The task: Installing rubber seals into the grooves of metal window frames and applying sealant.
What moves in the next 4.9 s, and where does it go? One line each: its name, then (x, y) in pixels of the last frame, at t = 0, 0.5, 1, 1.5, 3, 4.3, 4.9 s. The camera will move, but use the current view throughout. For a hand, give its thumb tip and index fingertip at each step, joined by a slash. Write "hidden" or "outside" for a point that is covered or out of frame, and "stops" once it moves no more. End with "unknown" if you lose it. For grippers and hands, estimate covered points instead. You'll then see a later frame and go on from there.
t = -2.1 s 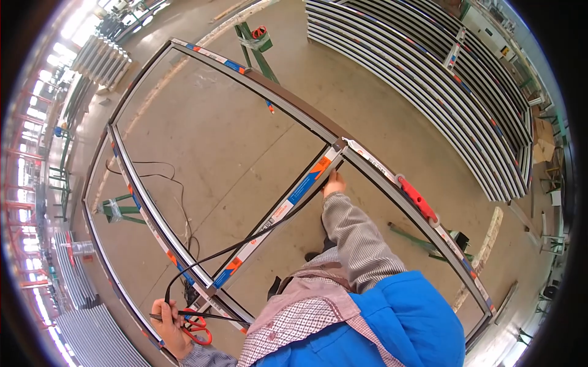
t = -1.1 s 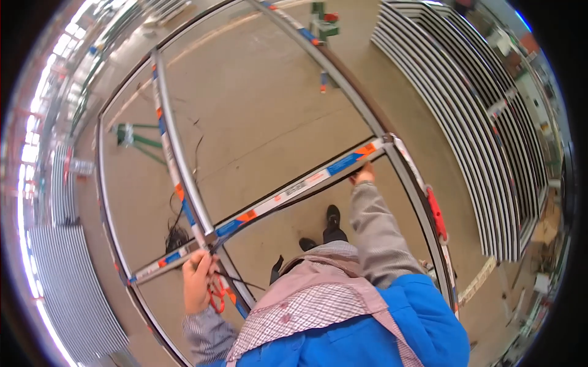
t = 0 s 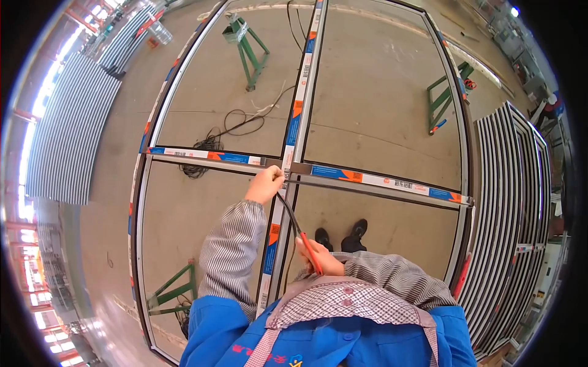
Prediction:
red-handled scissors: (308, 250) (297, 223) (331, 227) (356, 229) (346, 219) (335, 208) (340, 187)
red seal roller tool: (462, 275) (462, 275) (462, 275) (463, 267) (416, 197) (387, 193) (322, 179)
black rubber seal strip: (358, 192) (361, 193) (371, 196) (371, 196) (358, 187) (385, 186) (385, 187)
left hand: (284, 175)/(282, 178) (284, 180)/(281, 179) (317, 201)/(316, 201) (348, 196)/(350, 201) (334, 190)/(334, 192) (326, 190)/(329, 193) (342, 184)/(340, 188)
right hand: (297, 239)/(301, 251) (292, 210)/(293, 232) (322, 231)/(333, 234) (454, 274)/(463, 270) (413, 194)/(417, 190) (389, 191)/(399, 183) (335, 176)/(344, 167)

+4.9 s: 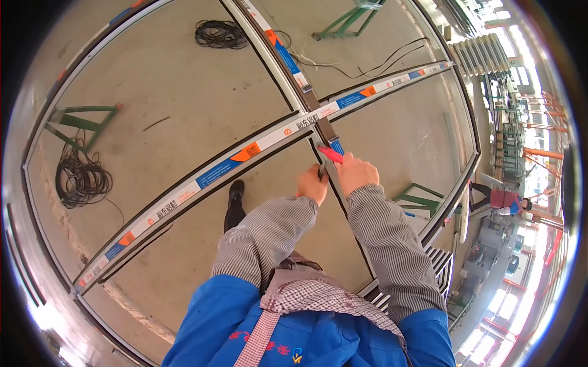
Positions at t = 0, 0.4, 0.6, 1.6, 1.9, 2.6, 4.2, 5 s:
red-handled scissors: (321, 174) (326, 186) (324, 184) (276, 211) (202, 270) outside hidden hidden
red seal roller tool: (334, 156) (322, 144) (319, 139) (254, 215) (167, 314) outside hidden hidden
left hand: (325, 174)/(319, 175) (330, 186)/(327, 188) (329, 184)/(325, 187) (237, 174)/(250, 175) (138, 279)/(149, 259) outside unknown
right hand: (339, 165)/(350, 166) (328, 151)/(339, 153) (328, 153)/(340, 155) (278, 200)/(279, 196) (196, 278)/(180, 266) outside/(166, 366) (200, 361)/(205, 357) (174, 162)/(181, 147)

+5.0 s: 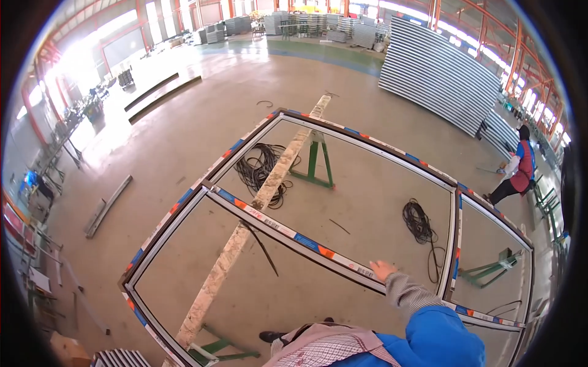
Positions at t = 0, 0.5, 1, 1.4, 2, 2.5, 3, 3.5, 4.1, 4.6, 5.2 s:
left hand: (179, 332)/(172, 329) (182, 328)/(174, 326) (191, 322)/(183, 320) (191, 315)/(183, 314) (199, 233)/(191, 220) (252, 197)/(244, 188) (244, 203)/(237, 193) (240, 205)/(236, 194) (246, 199)/(244, 189) (248, 197)/(245, 188) (252, 194)/(246, 188)
right hand: (370, 264)/(376, 262) (367, 269)/(369, 276) (361, 269)/(364, 273) (354, 273)/(357, 275) (385, 221)/(389, 224) (340, 164)/(340, 168) (312, 140)/(314, 139) (297, 140)/(297, 139) (298, 143)/(298, 142) (300, 134)/(301, 134) (322, 148)/(320, 150)

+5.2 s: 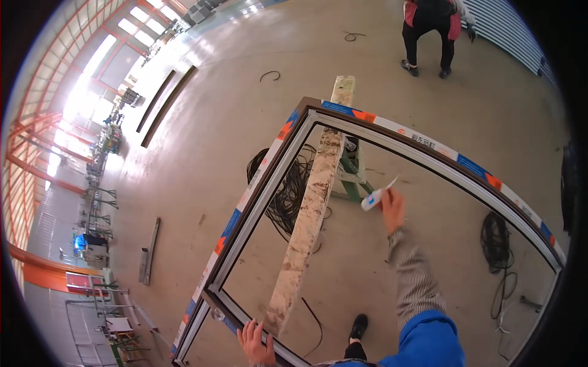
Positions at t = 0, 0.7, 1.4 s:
small white glue bottle: (374, 198) (239, 362) (229, 315)
left hand: (272, 334)/(262, 323) outside/(240, 354) outside
right hand: (386, 192)/(383, 194) (241, 363)/(238, 355) (229, 318)/(229, 310)

